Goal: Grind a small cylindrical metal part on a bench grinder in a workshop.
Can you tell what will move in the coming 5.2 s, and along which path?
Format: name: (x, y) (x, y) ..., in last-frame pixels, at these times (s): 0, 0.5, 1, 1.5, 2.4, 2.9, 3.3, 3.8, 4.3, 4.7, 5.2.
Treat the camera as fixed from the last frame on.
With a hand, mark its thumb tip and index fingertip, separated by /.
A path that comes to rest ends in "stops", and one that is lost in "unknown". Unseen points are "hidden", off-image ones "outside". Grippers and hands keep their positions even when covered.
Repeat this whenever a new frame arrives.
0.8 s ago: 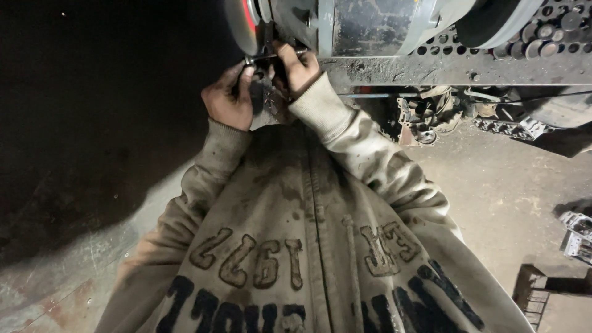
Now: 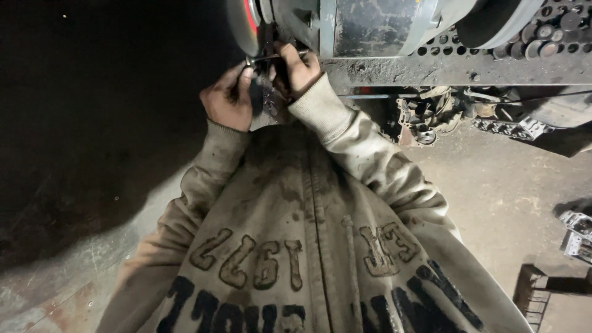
left hand: (249, 71)/(245, 63) (249, 71)/(245, 63) (253, 73)/(245, 63) (253, 73)/(244, 61) (250, 70)/(247, 62) (249, 71)/(246, 64) (248, 70)/(244, 64) (244, 66)/(238, 58) (240, 67)/(235, 57) stops
right hand: (281, 41)/(278, 70) (283, 43)/(278, 67) (282, 43)/(277, 70) (284, 41)/(279, 64) (277, 60)/(277, 57) (282, 41)/(276, 74) (281, 42)/(276, 74) (278, 65)/(275, 79) (281, 66)/(275, 82) (292, 45)/(286, 75) (273, 61)/(267, 76)

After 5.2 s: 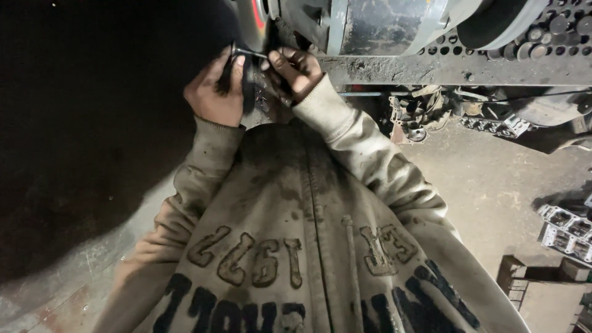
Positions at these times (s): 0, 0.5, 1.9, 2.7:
small metal engine valve: (248, 52) (259, 77) (248, 96) (310, 98)
left hand: (239, 59)/(230, 49) (255, 91)/(255, 85) (237, 77)/(235, 74) (306, 102)/(308, 93)
right hand: (271, 53)/(265, 69) (269, 96)/(269, 85) (263, 102)/(249, 98) (311, 114)/(308, 105)

